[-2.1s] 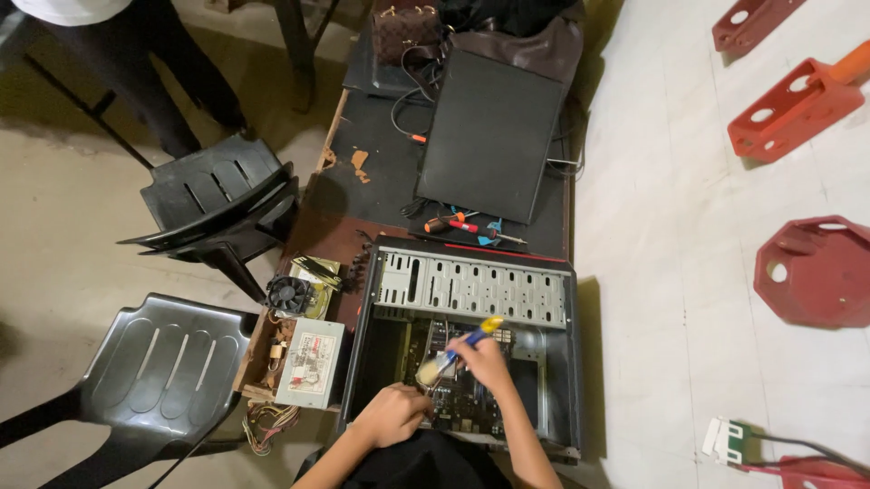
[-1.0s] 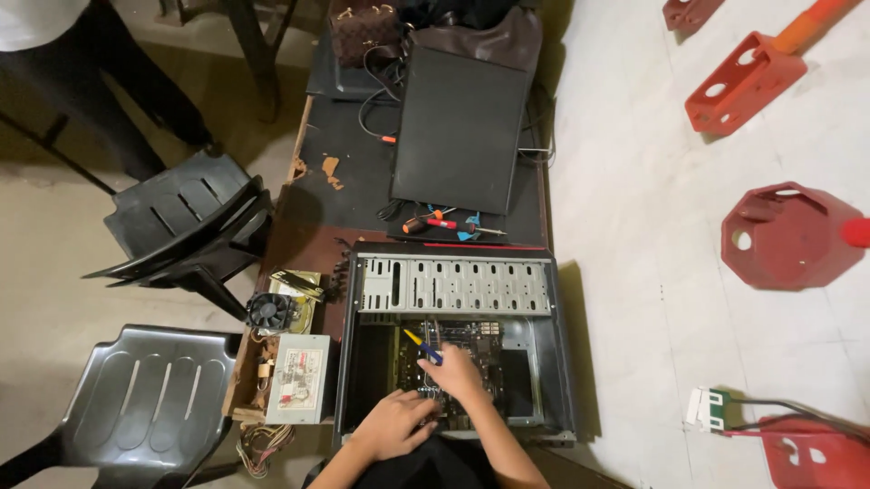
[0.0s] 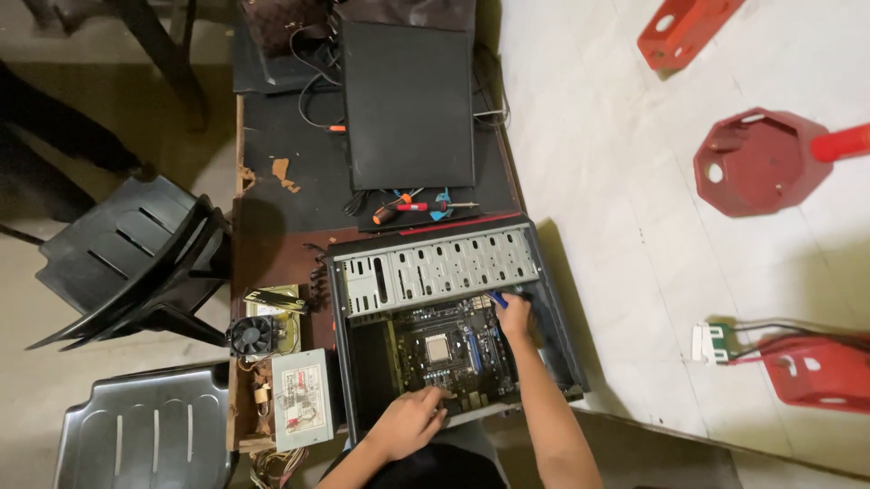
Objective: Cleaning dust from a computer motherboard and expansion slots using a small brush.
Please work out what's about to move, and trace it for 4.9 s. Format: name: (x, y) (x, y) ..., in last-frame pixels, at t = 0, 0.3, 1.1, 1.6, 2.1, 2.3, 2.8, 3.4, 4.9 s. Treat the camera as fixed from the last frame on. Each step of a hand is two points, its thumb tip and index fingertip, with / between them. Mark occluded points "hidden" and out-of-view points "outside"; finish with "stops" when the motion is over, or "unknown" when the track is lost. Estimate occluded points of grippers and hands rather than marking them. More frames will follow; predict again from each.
small paintbrush with blue and yellow handle: (503, 303) (506, 301) (509, 301) (513, 298) (494, 312) (505, 324) (499, 322) (516, 318) (510, 321)
left hand: (445, 412)/(447, 398) (449, 411)/(449, 398) (443, 401)/(441, 400) (437, 403)/(435, 403) (433, 401)/(433, 399) stops
right hand: (499, 301)/(496, 302) (498, 295)/(501, 301) (500, 310)/(495, 306) (507, 298)/(502, 301) (491, 315)/(496, 333) (494, 323)/(502, 339) (502, 323)/(493, 316) (512, 314)/(510, 313) (508, 315)/(503, 324)

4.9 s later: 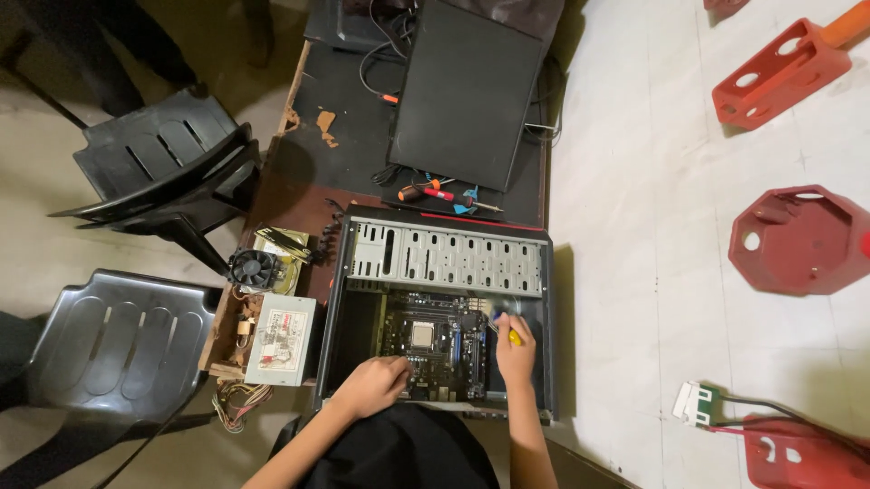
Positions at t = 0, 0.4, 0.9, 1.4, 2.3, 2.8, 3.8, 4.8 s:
right hand: (503, 319)/(495, 326) (507, 323)/(498, 338) (502, 320)/(494, 335) (509, 319)/(499, 329) (485, 319)/(485, 315) (492, 321)/(484, 335) (498, 319)/(488, 336) (506, 319)/(494, 332)

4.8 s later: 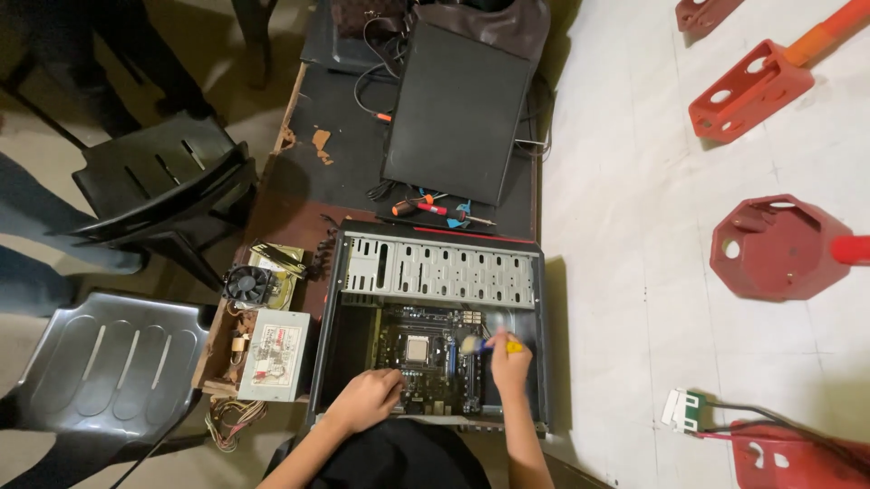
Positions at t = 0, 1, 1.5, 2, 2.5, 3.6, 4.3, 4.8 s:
small paintbrush with blue and yellow handle: (491, 345) (497, 345) (495, 342) (489, 351) (481, 356) stops
right hand: (498, 331)/(487, 344) (511, 327)/(494, 346) (503, 330)/(491, 347) (494, 333)/(485, 350) (482, 340)/(477, 361) stops

